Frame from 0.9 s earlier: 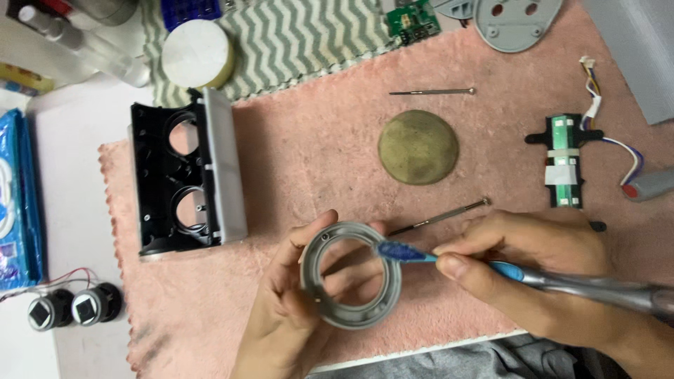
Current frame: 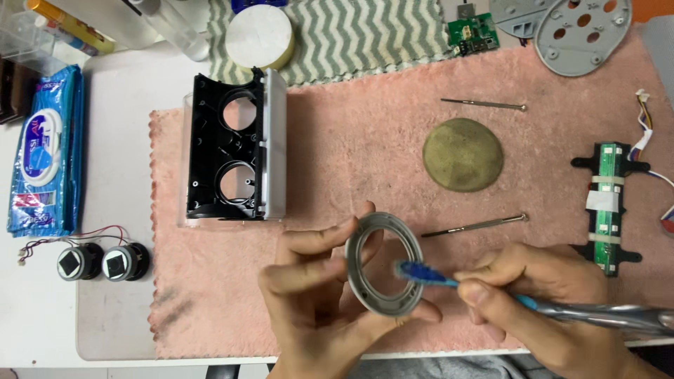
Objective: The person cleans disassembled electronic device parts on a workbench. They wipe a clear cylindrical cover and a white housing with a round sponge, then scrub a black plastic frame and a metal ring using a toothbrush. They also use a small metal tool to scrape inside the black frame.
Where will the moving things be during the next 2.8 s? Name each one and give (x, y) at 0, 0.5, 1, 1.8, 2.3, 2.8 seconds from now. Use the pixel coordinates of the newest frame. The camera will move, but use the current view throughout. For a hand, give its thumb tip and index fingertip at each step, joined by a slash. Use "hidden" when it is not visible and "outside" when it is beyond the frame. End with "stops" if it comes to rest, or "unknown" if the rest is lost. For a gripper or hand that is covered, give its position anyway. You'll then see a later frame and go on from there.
gray metal ring: (385, 264) (412, 279) (396, 290) (382, 285) (395, 306) (391, 323)
blue and silver toothbrush: (542, 306) (527, 330) (550, 313) (556, 333) (514, 377) (671, 328)
left hand: (422, 341)/(334, 275) (433, 343)/(350, 239) (423, 365)/(342, 268) (417, 344)/(330, 208) (434, 365)/(334, 220) outside/(305, 234)
right hand: (467, 297)/(473, 310) (454, 327)/(450, 322) (490, 319)/(509, 324) (480, 318)/(489, 331) (440, 344)/(445, 355) (589, 271)/(595, 283)

